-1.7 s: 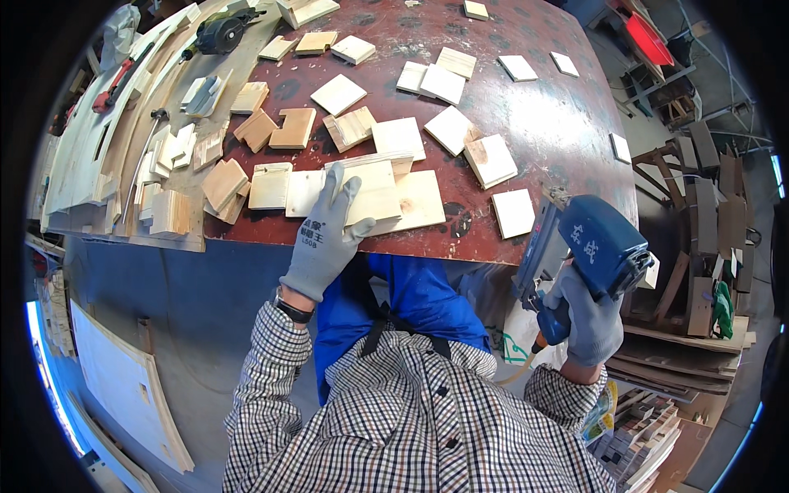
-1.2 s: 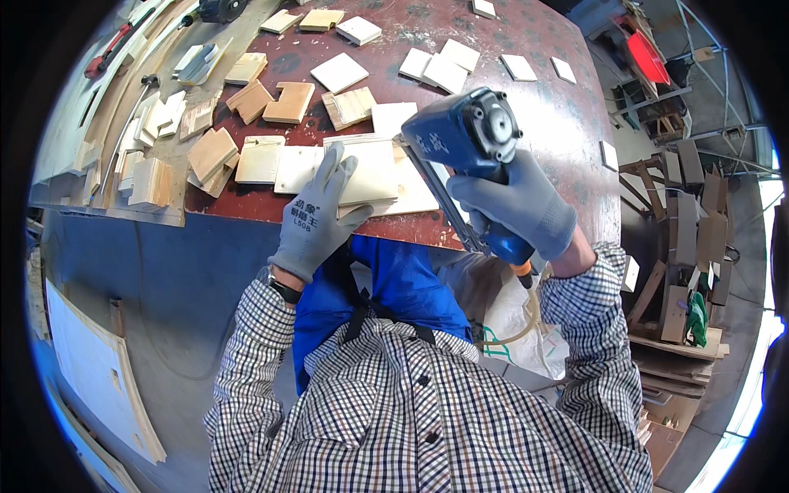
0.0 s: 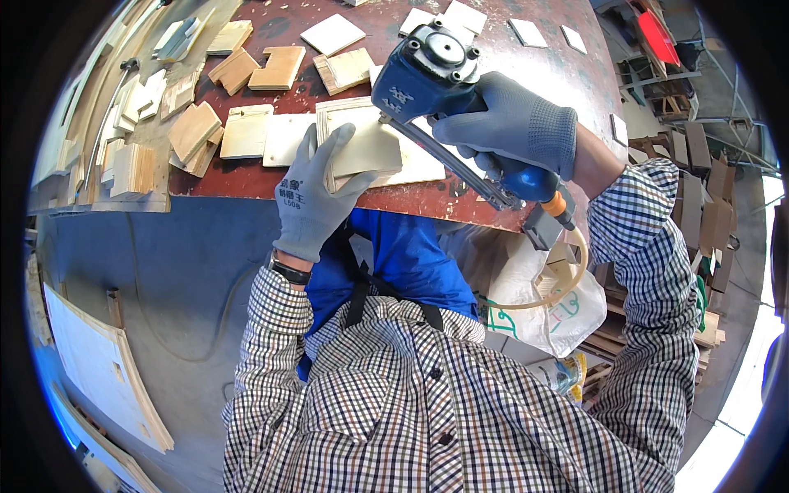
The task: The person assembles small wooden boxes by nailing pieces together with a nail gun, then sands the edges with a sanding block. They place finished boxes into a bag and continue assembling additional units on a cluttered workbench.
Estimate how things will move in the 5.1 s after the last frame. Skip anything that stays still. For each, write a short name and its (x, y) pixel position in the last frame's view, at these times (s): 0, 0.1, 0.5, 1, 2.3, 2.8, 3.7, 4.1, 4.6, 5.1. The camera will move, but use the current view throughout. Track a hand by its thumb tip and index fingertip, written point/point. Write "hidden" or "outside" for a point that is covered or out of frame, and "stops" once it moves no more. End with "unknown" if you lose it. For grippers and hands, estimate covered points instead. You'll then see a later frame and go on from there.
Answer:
blue pneumatic nail gun: (462, 117) (456, 113) (453, 105) (460, 112) (449, 183) (608, 183) (605, 192) stops
block of stacked plywood squares: (365, 145) (364, 144) (365, 146) (366, 145) (353, 139) (358, 144) (362, 145) (368, 156) (355, 215) (366, 182)
left hand: (372, 172)/(350, 123) (371, 172)/(349, 125) (371, 174)/(347, 126) (372, 176)/(351, 126) (361, 169)/(339, 123) (318, 209)/(277, 174) (336, 188)/(311, 162) (335, 186)/(317, 163) (365, 246)/(315, 203) (370, 220)/(319, 167)
right hand: (438, 134)/(446, 131) (437, 135)/(448, 130) (440, 137)/(445, 134) (441, 143)/(438, 131) (415, 226)/(417, 192) (596, 191)/(607, 179) (385, 131)/(390, 123) (373, 180)/(401, 140) (393, 255)/(397, 179) (378, 221)/(399, 136)

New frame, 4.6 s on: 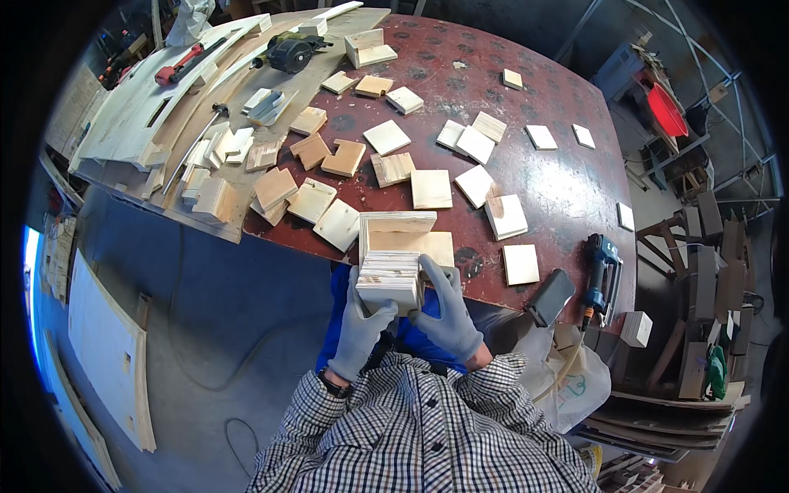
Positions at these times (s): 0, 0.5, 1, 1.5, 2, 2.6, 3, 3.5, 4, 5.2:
block of stacked plywood squares: (390, 280) (402, 257) (400, 301) (402, 309) (400, 324) (409, 336) (396, 309) (280, 309) (296, 294) (325, 304)
dark gray sanding block: (550, 297) (550, 297) (550, 297) (550, 297) (550, 297) (550, 297) (550, 297) (554, 292) (570, 278) (427, 254)
left hand: (394, 305)/(360, 267) (401, 287)/(368, 240) (361, 362)/(349, 254) (408, 353)/(359, 250) (412, 359)/(378, 286) (419, 369)/(388, 297) (393, 348)/(357, 253) (266, 300)/(306, 280) (261, 285)/(322, 260) (266, 299)/(310, 262)
right hand: (415, 317)/(425, 257) (406, 287)/(430, 224) (407, 342)/(430, 262) (422, 362)/(438, 271) (394, 379)/(419, 280) (398, 394)/(432, 292) (375, 356)/(425, 258) (533, 297)/(573, 290) (564, 292)/(587, 265) (429, 286)/(438, 232)

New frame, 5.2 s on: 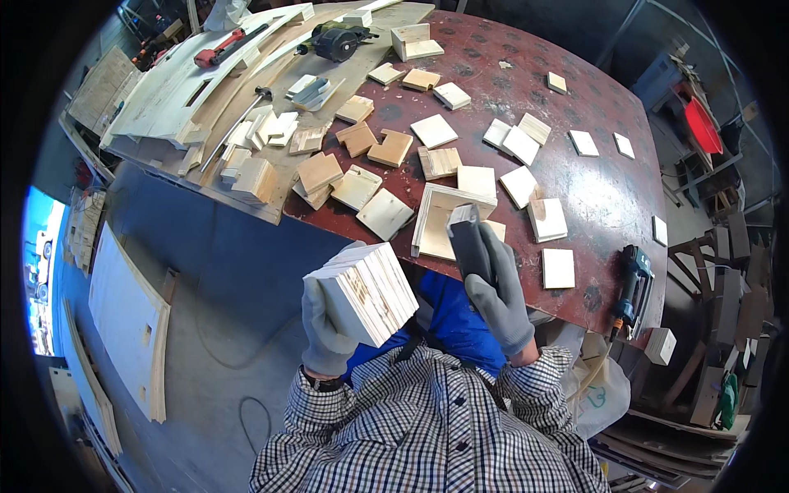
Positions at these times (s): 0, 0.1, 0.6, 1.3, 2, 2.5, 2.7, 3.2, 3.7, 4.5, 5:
block of stacked plywood squares: (364, 292) (365, 289) (351, 292) (339, 286) (353, 259) (359, 281) (374, 288) (372, 299) (395, 296) (385, 310) (363, 300)
dark gray sanding block: (470, 249) (448, 255) (424, 274) (427, 301) (422, 281) (411, 272) (450, 230) (458, 308) (476, 260) (427, 260) (389, 262)
left hand: (304, 283)/(351, 250) (312, 284)/(350, 249) (296, 286)/(345, 256) (293, 285)/(325, 248) (348, 259)/(351, 237) (345, 270)/(356, 244) (324, 275)/(361, 252) (370, 340)/(343, 246) (417, 344)/(359, 249) (387, 317)/(385, 304) (375, 308)/(368, 285)
right hand: (469, 280)/(480, 228) (445, 317)/(463, 246) (423, 332)/(425, 272) (444, 324)/(427, 267) (421, 335)/(430, 267) (420, 308)/(416, 251) (443, 270)/(453, 214) (485, 321)/(450, 280) (471, 308)/(475, 246) (435, 326)/(449, 235) (404, 337)/(409, 241)

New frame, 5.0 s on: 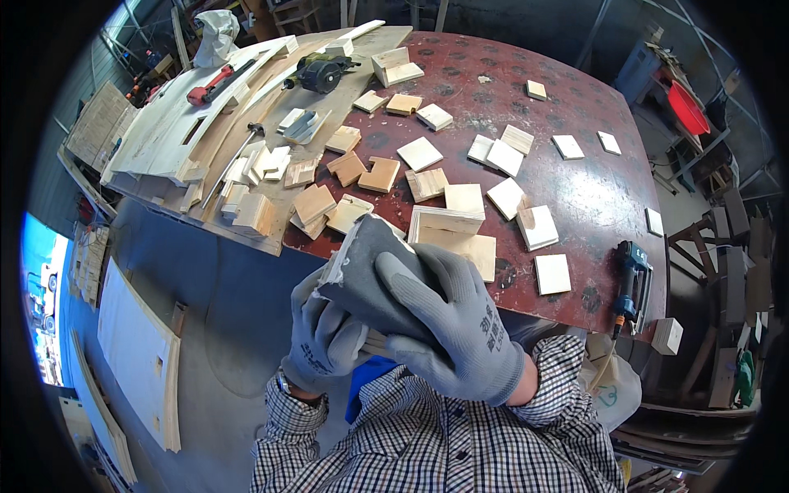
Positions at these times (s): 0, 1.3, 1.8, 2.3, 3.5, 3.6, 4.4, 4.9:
block of stacked plywood squares: (364, 318) (375, 304) (380, 308) (367, 294) (379, 315) (369, 304) (362, 295) (355, 313)
dark gray sanding block: (376, 281) (468, 255) (425, 280) (384, 282) (414, 310) (441, 294) (407, 264) (376, 290)
left hand: (376, 325)/(366, 304) (340, 298)/(347, 271) (338, 296)/(356, 275) (337, 307)/(353, 270) (327, 298)/(363, 281) (313, 292)/(357, 276) (385, 307)/(343, 268) (368, 305)/(352, 271)
right hand: (400, 349)/(398, 261) (454, 298)/(454, 256) (435, 314)/(420, 281) (405, 319)/(373, 289) (422, 349)/(412, 307) (447, 331)/(452, 281) (424, 280)/(413, 234) (394, 335)/(377, 279)

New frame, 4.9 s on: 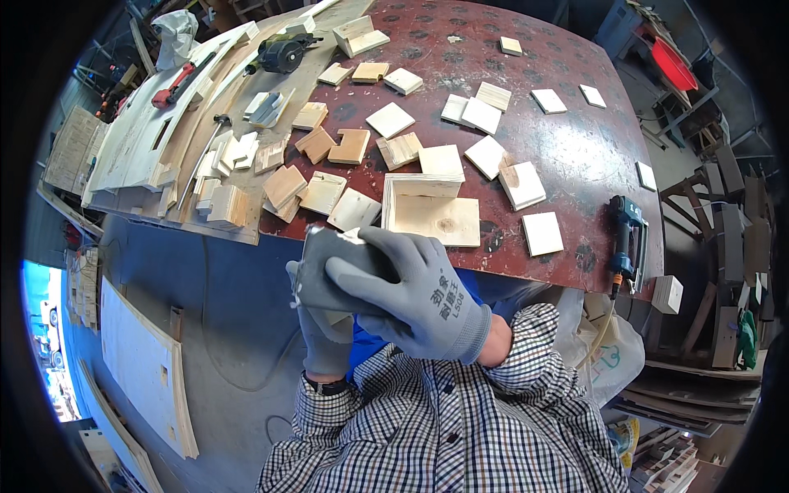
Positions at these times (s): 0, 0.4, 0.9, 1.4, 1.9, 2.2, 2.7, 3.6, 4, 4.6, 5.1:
block of stacked plywood squares: (333, 296) (342, 279) (304, 263) (374, 269) (366, 285) (365, 298) (338, 282) (343, 286) (347, 314) (337, 300) (354, 294)
dark gray sanding block: (345, 271) (430, 240) (409, 294) (425, 243) (409, 251) (372, 272) (369, 287) (387, 298) (436, 245) (389, 261) (403, 254)
left hand: (346, 286)/(326, 252) (291, 285)/(323, 252) (332, 286)/(264, 270) (360, 298)/(365, 255) (358, 294)/(362, 272) (351, 292)/(359, 263) (352, 300)/(350, 269) (331, 295)/(339, 266) (283, 318)/(324, 280) (284, 310)/(294, 273) (312, 298)/(305, 263)
right hand: (372, 317)/(343, 260) (435, 276)/(433, 217) (427, 302)/(404, 257) (429, 265)/(434, 202) (416, 264)/(419, 211) (375, 321)/(363, 256) (381, 333)/(371, 258) (397, 317)/(373, 299) (449, 234)/(431, 209) (408, 251)/(383, 228) (418, 247)/(399, 223)

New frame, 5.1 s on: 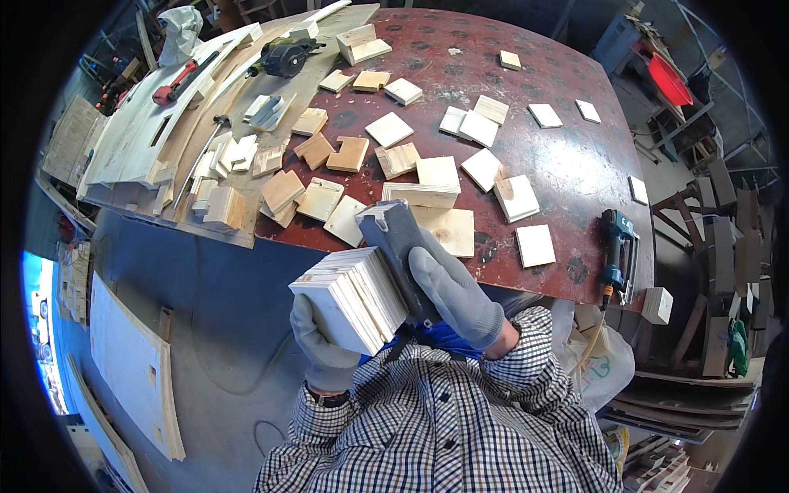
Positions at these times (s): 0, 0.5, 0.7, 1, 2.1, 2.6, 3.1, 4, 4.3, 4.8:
block of stacked plywood squares: (351, 299) (334, 288) (332, 285) (325, 269) (335, 256) (361, 264) (350, 263) (374, 303) (371, 311) (326, 279)
dark gray sanding block: (402, 261) (408, 267) (410, 296) (432, 271) (419, 259) (448, 210) (462, 221) (423, 268) (420, 275) (423, 297)
left hand: (310, 302)/(303, 267) (298, 301)/(307, 261) (307, 295)/(299, 267) (281, 275)/(314, 252) (298, 268)/(331, 244) (315, 264)/(363, 248) (309, 272)/(342, 247) (393, 341)/(343, 254) (380, 362)/(344, 261) (332, 324)/(289, 243)
right hand: (418, 254)/(398, 231) (424, 256)/(397, 240) (420, 283)/(395, 258) (447, 262)/(423, 242) (410, 287)/(419, 253) (430, 248)/(453, 201) (453, 222)/(464, 189) (436, 257)/(410, 238) (432, 261)/(413, 235) (436, 289)/(412, 256)

